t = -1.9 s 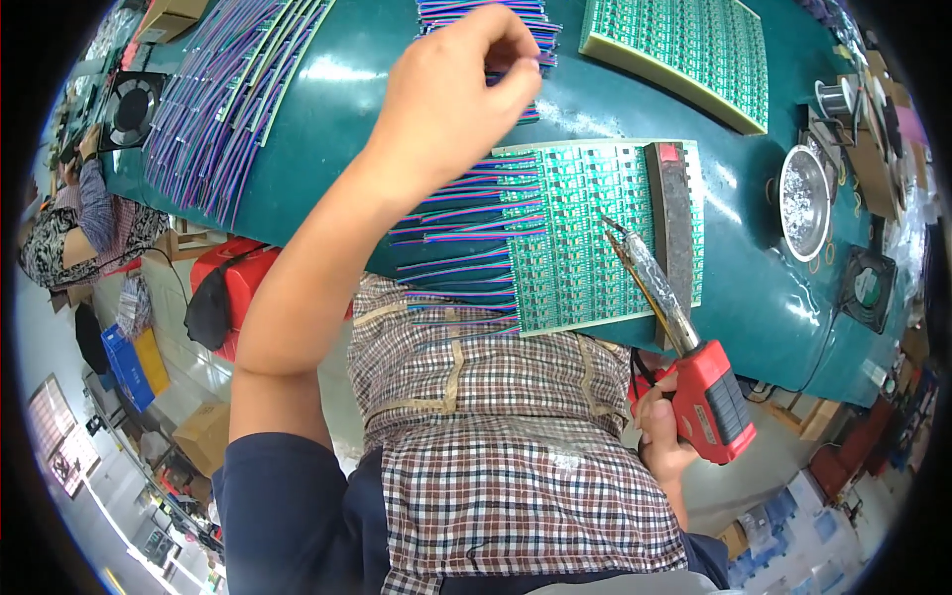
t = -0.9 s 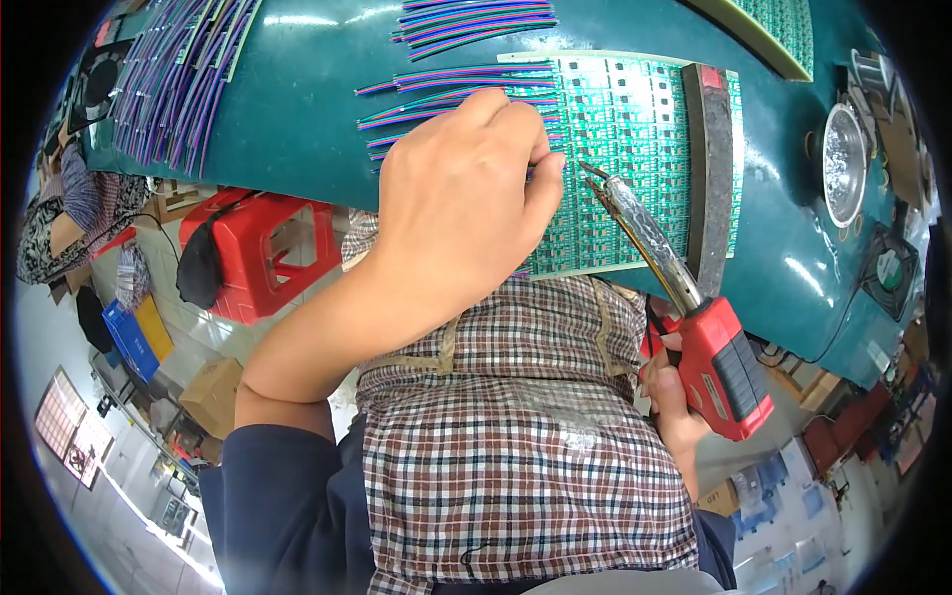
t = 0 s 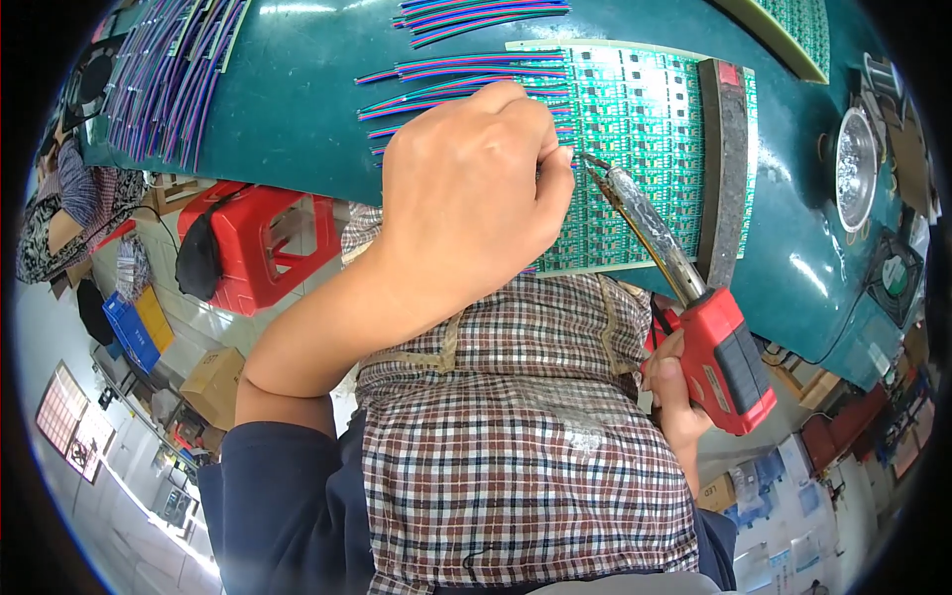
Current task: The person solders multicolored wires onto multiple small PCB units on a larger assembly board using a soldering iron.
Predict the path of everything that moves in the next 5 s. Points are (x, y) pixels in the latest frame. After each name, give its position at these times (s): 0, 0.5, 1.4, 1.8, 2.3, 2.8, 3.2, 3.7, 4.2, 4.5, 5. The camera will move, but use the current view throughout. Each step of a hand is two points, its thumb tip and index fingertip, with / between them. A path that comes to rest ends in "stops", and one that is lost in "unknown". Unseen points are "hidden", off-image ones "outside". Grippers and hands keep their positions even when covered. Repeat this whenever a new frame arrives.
red soldering gun: (708, 314) (710, 322) (706, 326) (711, 334) (710, 331) (723, 334) (724, 333) (724, 334) (724, 334) (723, 339) (710, 329)
multicolored ribbon wire: (573, 150) hidden hidden hidden hidden hidden (492, 168) stops
multicolored ribbon wire: hidden hidden hidden hidden hidden hidden hidden hidden hidden (591, 156) (574, 167)
left hand: (548, 157)/(526, 163) (555, 147)/(528, 156) (556, 148)/(531, 158) (552, 149)/(530, 160) (559, 152)/(534, 158) (553, 122)/(528, 121) (520, 13)/(509, 3) (529, 9)/outside outside (567, 124)/(542, 115) (556, 168)/(527, 173)
right hand: (659, 357)/(665, 353) (660, 364)/(662, 364) (656, 368)/(663, 364) (658, 372)/(665, 370) (658, 370)/(663, 369) (669, 369)/(667, 371) (673, 368)/(670, 370) (670, 370)/(671, 366) (670, 369)/(672, 366) (670, 375)/(673, 366) (659, 373)/(672, 344)

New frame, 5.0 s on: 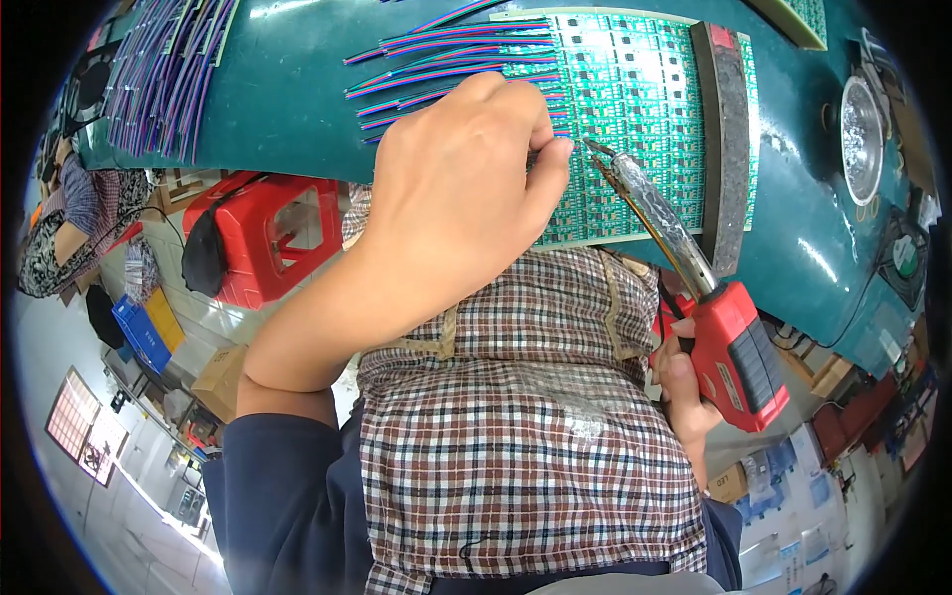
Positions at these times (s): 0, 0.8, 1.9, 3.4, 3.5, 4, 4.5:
red soldering gun: (718, 308) (712, 298) (716, 311) (735, 312) (733, 311) (739, 319) (718, 315)
multicolored ribbon wire: (564, 135) (563, 137) hidden (516, 157) stops
multicolored ribbon wire: hidden hidden hidden hidden hidden (585, 58) (564, 150)
left hand: (548, 141)/(518, 147) (548, 137)/(520, 144) (551, 141)/(527, 146) (524, 35)/(501, 28) outside (568, 59)/(544, 54) (552, 154)/(519, 162)
right hand: (666, 355)/(679, 324) (664, 345)/(670, 343) (657, 362)/(661, 341) (680, 356)/(687, 332) (678, 357)/(686, 332) (683, 362)/(691, 337) (667, 363)/(678, 334)

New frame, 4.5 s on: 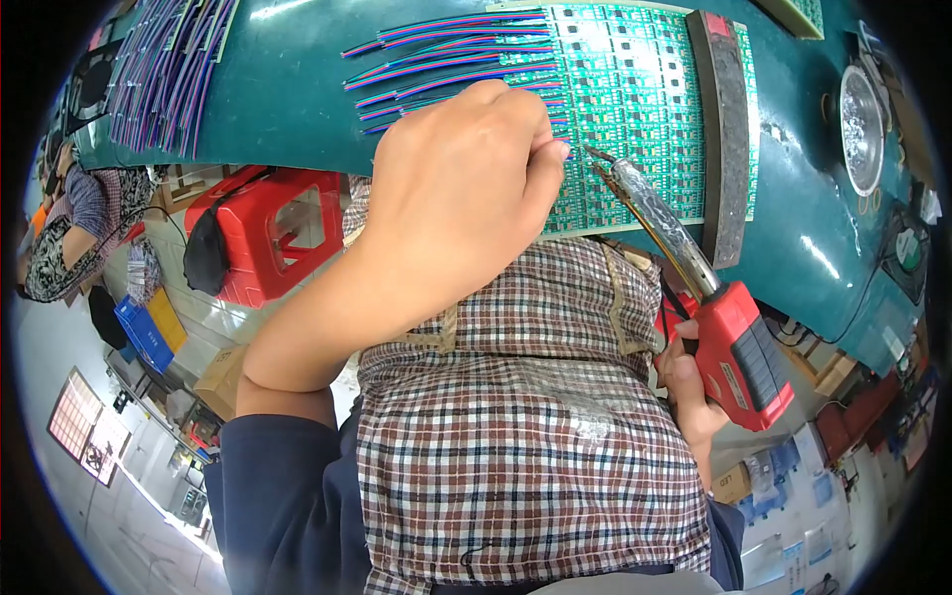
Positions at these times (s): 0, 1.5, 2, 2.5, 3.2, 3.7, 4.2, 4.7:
multicolored ribbon wire: (562, 140) (564, 143) hidden hidden hidden (486, 169) (486, 169) hidden
multicolored ribbon wire: hidden hidden hidden hidden hidden outside outside (564, 170)
left hand: (550, 144)/(517, 153) (548, 147)/(521, 148) (550, 146)/(519, 149) (552, 147)/(517, 152) (551, 150)/(521, 153) outside outside (550, 173)/(525, 177)
right hand: (670, 357)/(681, 328) (657, 362)/(663, 338) (665, 364)/(670, 348) (671, 362)/(674, 354) (674, 360)/(678, 357) (679, 357)/(680, 356) (679, 356)/(677, 356) (670, 372)/(678, 346)

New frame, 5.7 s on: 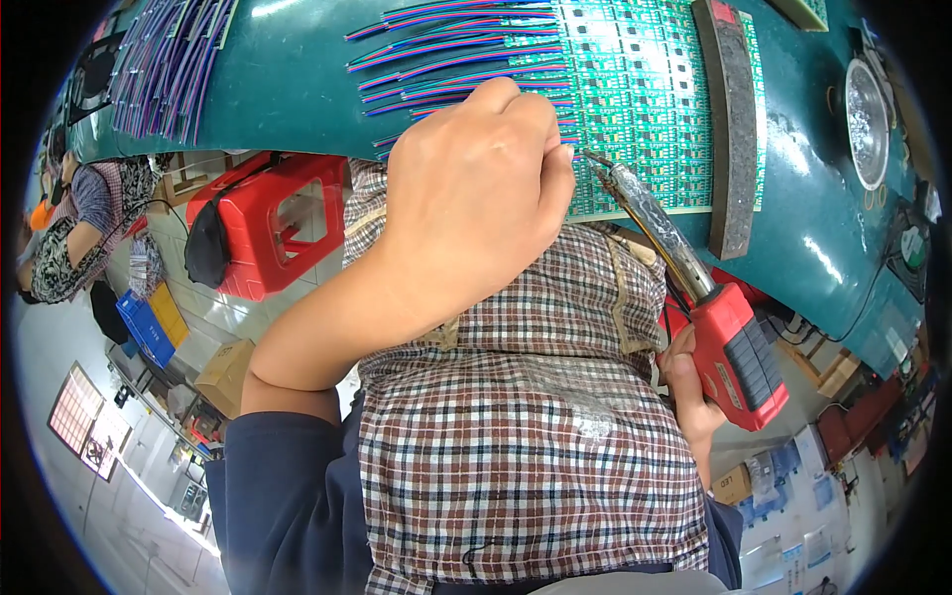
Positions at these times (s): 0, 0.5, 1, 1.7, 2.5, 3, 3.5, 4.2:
red soldering gun: (717, 308) (719, 314) (724, 315) (728, 317) (761, 322) (893, 246) (887, 281) (856, 326)
right hand: (662, 361)/(669, 337) (665, 364)/(673, 338) (663, 364)/(671, 342) (670, 363)/(674, 348) (700, 359)/(704, 348) (856, 266)/(857, 261) (844, 295)/(849, 282) (792, 349)/(804, 318)

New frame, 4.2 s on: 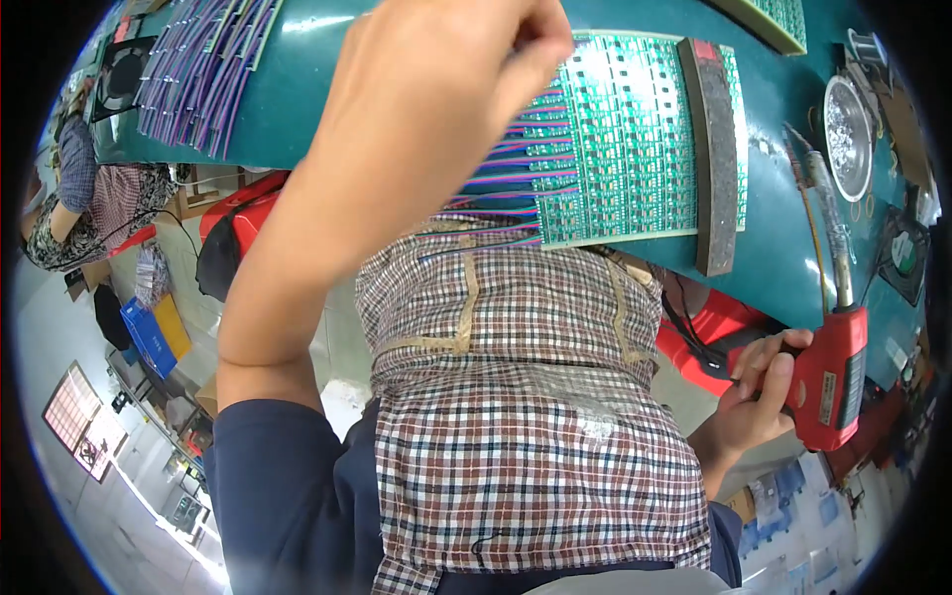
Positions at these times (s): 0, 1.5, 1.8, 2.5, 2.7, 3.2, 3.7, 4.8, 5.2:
red soldering gun: (842, 327) (703, 324) (709, 330) (711, 335) (707, 334) (712, 340) (704, 336) (726, 342) (719, 339)
left hand: (550, 53)/(535, 35) (556, 190)/(531, 198) (557, 190)/(531, 199) (555, 194)/(531, 198) stops
right hand: (781, 355)/(792, 325) (662, 374)/(668, 368) (665, 381)/(671, 372) (660, 388)/(668, 362) (659, 385)/(666, 367) (663, 392)/(670, 364) (658, 393)/(667, 358) (671, 385)/(677, 368) (671, 383)/(679, 367)

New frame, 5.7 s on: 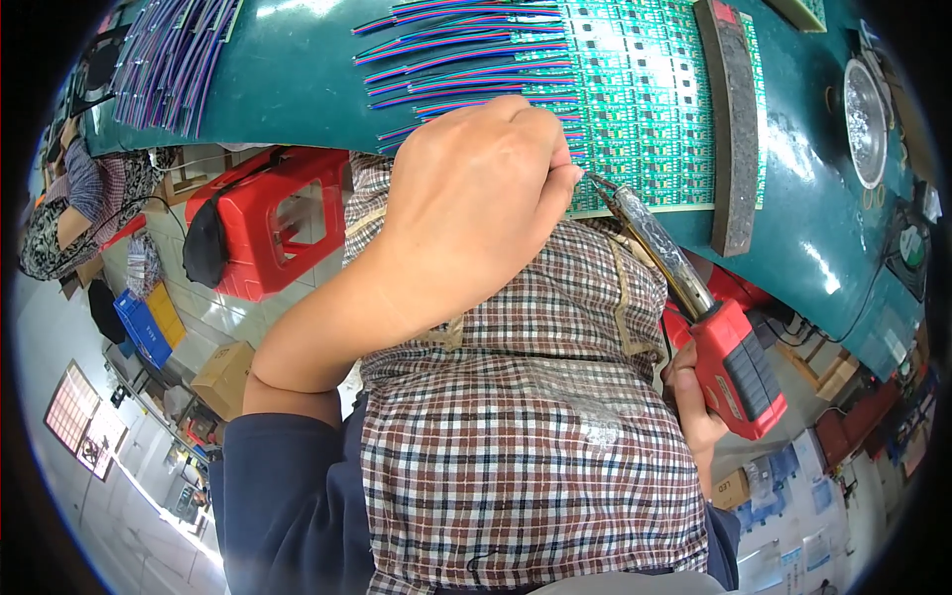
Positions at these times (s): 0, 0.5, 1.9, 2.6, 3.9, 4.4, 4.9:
red soldering gun: (716, 324) (726, 328) (758, 319) (727, 339) (716, 331) stops
multicolored ribbon wire: hidden hidden outside (575, 172) stops
left hand: (562, 167)/(542, 167) (565, 169)/(542, 165) outside (559, 177)/(530, 180) stops
right hand: (668, 378)/(677, 347) (680, 371)/(680, 371) (709, 354)/(706, 353) (674, 384)/(684, 357) (671, 378)/(676, 369) stops

